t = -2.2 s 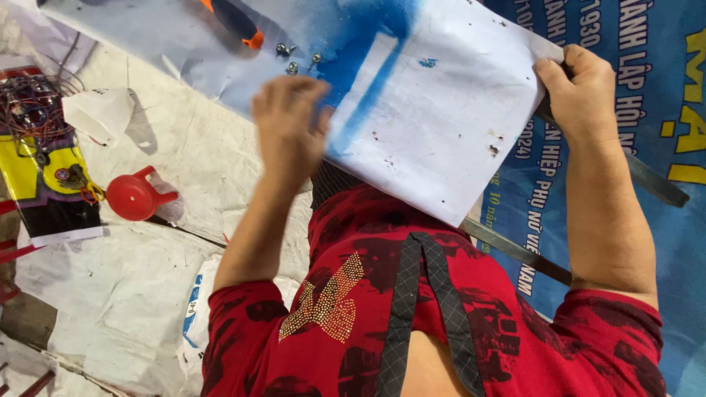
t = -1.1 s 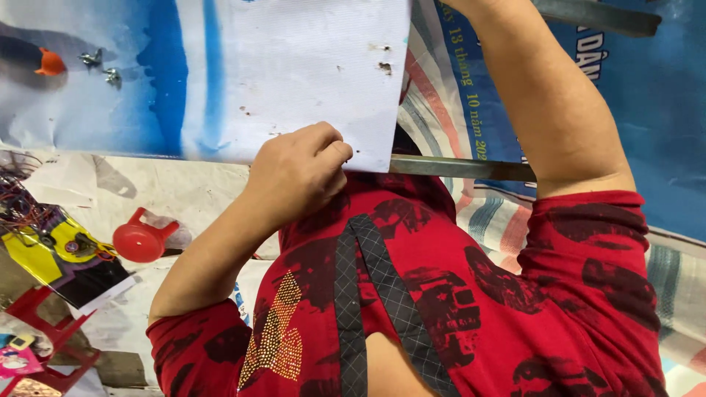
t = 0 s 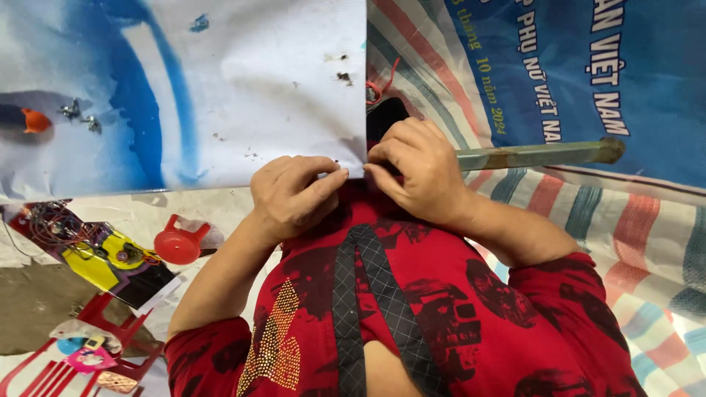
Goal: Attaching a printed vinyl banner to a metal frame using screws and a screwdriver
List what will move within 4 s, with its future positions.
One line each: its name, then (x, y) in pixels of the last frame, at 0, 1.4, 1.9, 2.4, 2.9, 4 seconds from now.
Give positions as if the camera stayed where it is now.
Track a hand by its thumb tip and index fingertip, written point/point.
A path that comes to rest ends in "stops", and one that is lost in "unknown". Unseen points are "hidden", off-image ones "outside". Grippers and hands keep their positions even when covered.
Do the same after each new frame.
white and blue vinyl banner: (143, 94) (154, 90) (145, 81) (131, 87) (130, 91) (125, 102)
small silver screw: (336, 163) hidden hidden (350, 166) (357, 167) hidden
left hand: (336, 181)/(347, 174) (332, 202)/(336, 195) (345, 192)/(346, 180) (351, 182)/(353, 172) (347, 181)/(356, 170) (370, 174)/(377, 165)
right hand: (363, 163)/(369, 156) (361, 196)/(357, 197) (367, 168)/(368, 170) (363, 155)/(374, 154) (361, 155)/(376, 154) (288, 161)/(286, 141)

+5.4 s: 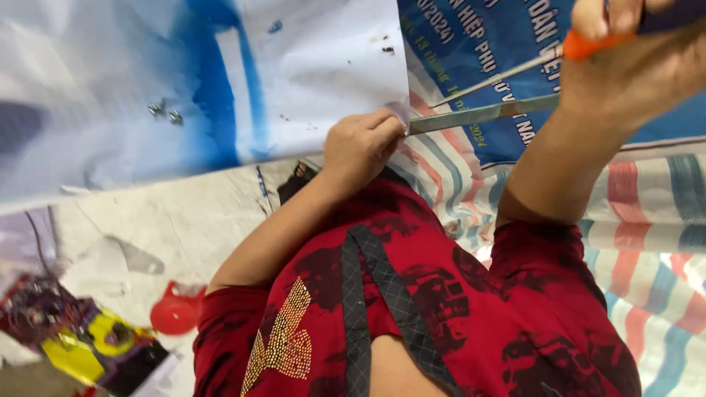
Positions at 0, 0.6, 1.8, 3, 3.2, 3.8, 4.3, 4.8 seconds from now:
white and blue vinyl banner: (215, 77) (233, 90) (230, 90) (225, 76) (225, 80) (226, 67) (222, 71) (220, 72)
orange and dark blue screwdriver: (596, 40) (566, 34) (536, 53) (487, 57) (477, 65) (498, 63) (494, 83) (488, 76)
left hand: (401, 131)/(394, 134) (409, 125)/(403, 108) (407, 125)/(405, 126) (398, 117)/(394, 107) (399, 115)/(397, 104) (408, 104)/(402, 108) (406, 110)/(398, 109) (408, 107)/(395, 112)
right hand: outside/(665, 19) outside/(609, 3) (623, 52)/(526, 76) (532, 57)/(482, 47) (483, 95)/(487, 41) (531, 95)/(506, 60) (537, 100)/(518, 80) (544, 71)/(508, 42)

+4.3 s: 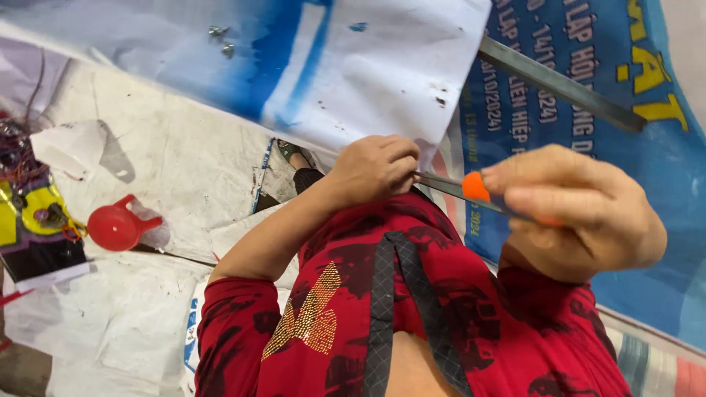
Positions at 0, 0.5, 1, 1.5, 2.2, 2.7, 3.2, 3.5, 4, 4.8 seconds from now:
white and blue vinyl banner: (281, 50) (279, 49) (285, 48) (286, 47) (286, 48) (285, 53) (281, 53) (281, 44) (244, 59) (227, 46)
orange and dark blue screwdriver: (491, 191) (487, 182) (515, 166) (514, 163) (503, 167) (505, 175) (503, 164) (542, 155) (457, 85) (486, 52)
small silver screw: (416, 174) (414, 174) (415, 173) (421, 171) (419, 174) (420, 176) (417, 173) (420, 162) (383, 183) (383, 183)
left hand: (417, 171)/(410, 166) (419, 169)/(407, 167) (419, 170)/(406, 169) (424, 169)/(408, 168) (420, 170)/(412, 166) (421, 172)/(411, 168) (419, 172)/(407, 167) (407, 191)/(407, 172) outside outside
right hand: (518, 225)/(510, 199) (533, 205)/(517, 164) (519, 202)/(560, 149) (520, 198)/(556, 141) (523, 190)/(560, 146) (521, 202)/(558, 152) (510, 193)/(558, 140) (572, 148)/(621, 138) (425, 80)/(444, 85) (460, 46)/(471, 34)

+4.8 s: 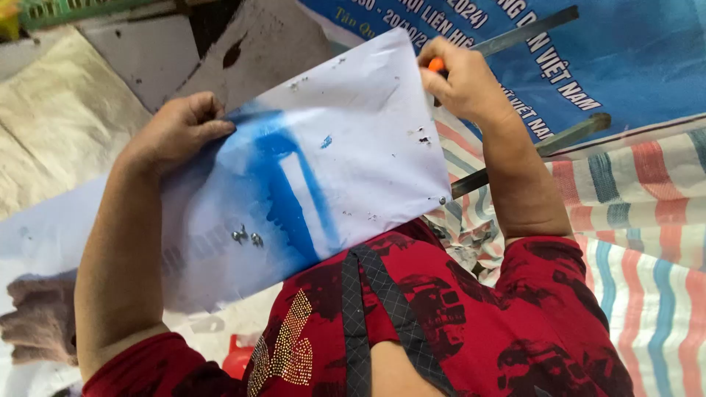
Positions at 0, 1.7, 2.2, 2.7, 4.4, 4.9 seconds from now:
white and blue vinyl banner: (276, 193) (313, 165) (305, 166) (266, 168) (344, 130) (343, 129)
orange and dark blue screwdriver: (438, 65) (442, 48) (440, 46) (414, 26) (482, 30) (515, 6)
small silver screw: (238, 234) (238, 234) hidden hidden (449, 49) (449, 48)
left hand: (234, 128)/(215, 128) (221, 160)/(225, 155) (259, 208)/(255, 209) (334, 180)/(334, 176) (439, 58)/(440, 53) (435, 56)/(439, 49)
right hand: (419, 75)/(418, 61) (424, 36)/(429, 40) (420, 38)/(427, 37) (403, 45)/(409, 39) (432, 41)/(437, 35) unknown

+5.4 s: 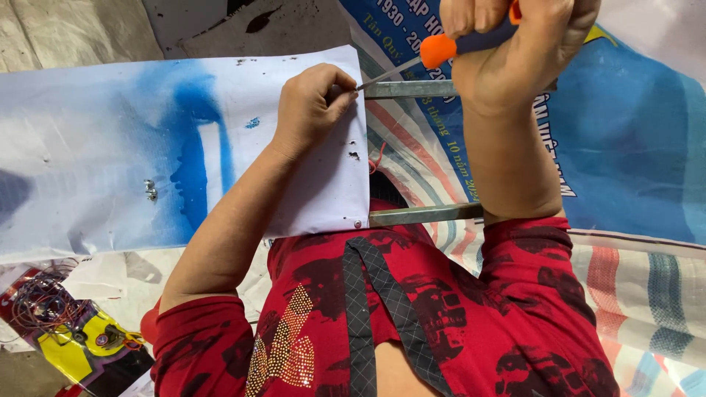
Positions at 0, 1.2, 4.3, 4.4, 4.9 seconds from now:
orange and dark blue screwdriver: (450, 46) (427, 69) (401, 49) (398, 55) (399, 41)
right hand: outside/(496, 23) (503, 15)/(450, 25) (389, 32)/outside (398, 25)/outside (416, 31)/outside

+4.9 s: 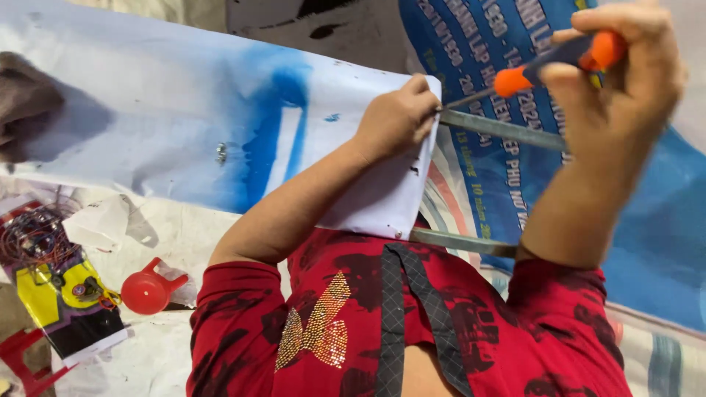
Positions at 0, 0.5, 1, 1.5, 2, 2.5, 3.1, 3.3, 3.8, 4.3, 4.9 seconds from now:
white and blue vinyl banner: (267, 132) (275, 129) (263, 127) (286, 123) (284, 125) (280, 127) (264, 135) (263, 135) (267, 136) (266, 137) (271, 134)
orange and dark blue screwdriver: (523, 75) (529, 96) (524, 108) (410, 177) (383, 191) (403, 197) (592, 120) (574, 113) (566, 106) (571, 107) (562, 110)
small silver screw: (438, 109) (446, 114) hidden hidden hidden (460, 108) (460, 108) (448, 111) stops
left hand: (435, 116)/(433, 107) (415, 113)/(435, 90) (428, 92)/(426, 82) (410, 111)/(407, 122) (410, 123)/(405, 132) (419, 103)/(417, 111) (427, 97)/(426, 91) (429, 98)/(427, 92) (432, 96)/(431, 89) (433, 97)/(431, 89) (432, 93)/(444, 76)
right hand: (545, 70)/(585, 29) (518, 83)/(541, 61) (478, 110)/(490, 102) (363, 223)/(366, 227) (340, 228)/(340, 234) (365, 240)/(365, 240) (583, 116)/(581, 119) (576, 107)/(570, 111) (583, 97)/(573, 101) (593, 97)/(574, 104) (569, 90)/(561, 99)

